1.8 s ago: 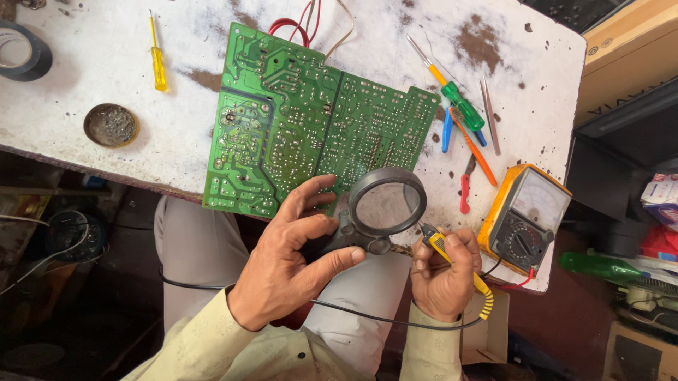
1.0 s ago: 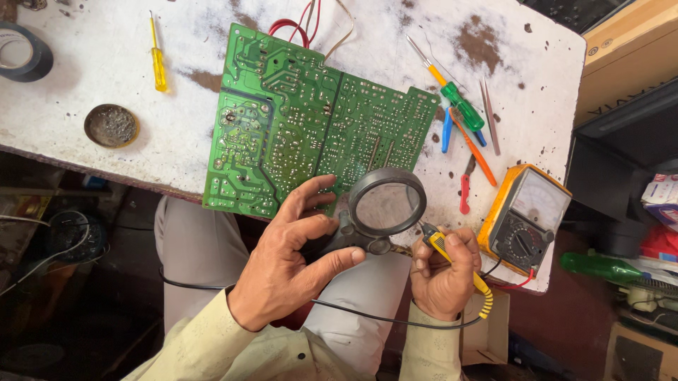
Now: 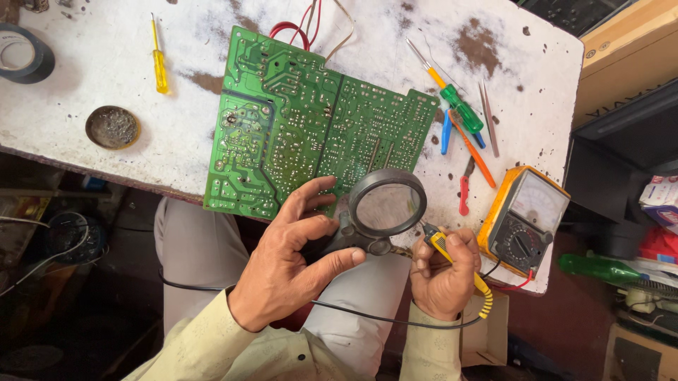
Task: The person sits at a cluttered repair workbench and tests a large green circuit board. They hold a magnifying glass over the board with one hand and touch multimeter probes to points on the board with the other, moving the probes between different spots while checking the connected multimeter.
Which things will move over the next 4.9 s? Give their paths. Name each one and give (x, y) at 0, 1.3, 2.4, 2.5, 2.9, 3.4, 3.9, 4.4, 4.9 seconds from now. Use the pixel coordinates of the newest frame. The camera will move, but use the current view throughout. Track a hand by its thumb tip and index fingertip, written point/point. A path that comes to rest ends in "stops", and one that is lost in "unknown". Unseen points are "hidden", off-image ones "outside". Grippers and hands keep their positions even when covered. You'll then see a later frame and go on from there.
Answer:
black magnifying glass: (373, 214) (374, 211) (378, 197) (378, 196) (382, 187) (382, 186) (384, 186) (395, 189) (395, 188)
yellow corded probe-like soldering iron: (443, 246) (442, 243) (447, 237) (448, 235) (449, 231) (446, 224) (453, 229) stops
left hand: (360, 263)/(336, 240) (361, 261)/(334, 238) (366, 247)/(344, 226) (366, 245)/(346, 224) (371, 236)/(357, 210) (371, 236)/(356, 210) (373, 236)/(354, 212) (383, 238)/(364, 212) (383, 238)/(364, 212)
right hand: (455, 239)/(446, 241) (456, 234)/(445, 236) (461, 230)/(452, 231) (461, 229)/(451, 229) (464, 225)/(453, 229) (458, 219)/(447, 218) (467, 224)/(458, 229) (469, 228)/(460, 230) (466, 225)/(456, 225)

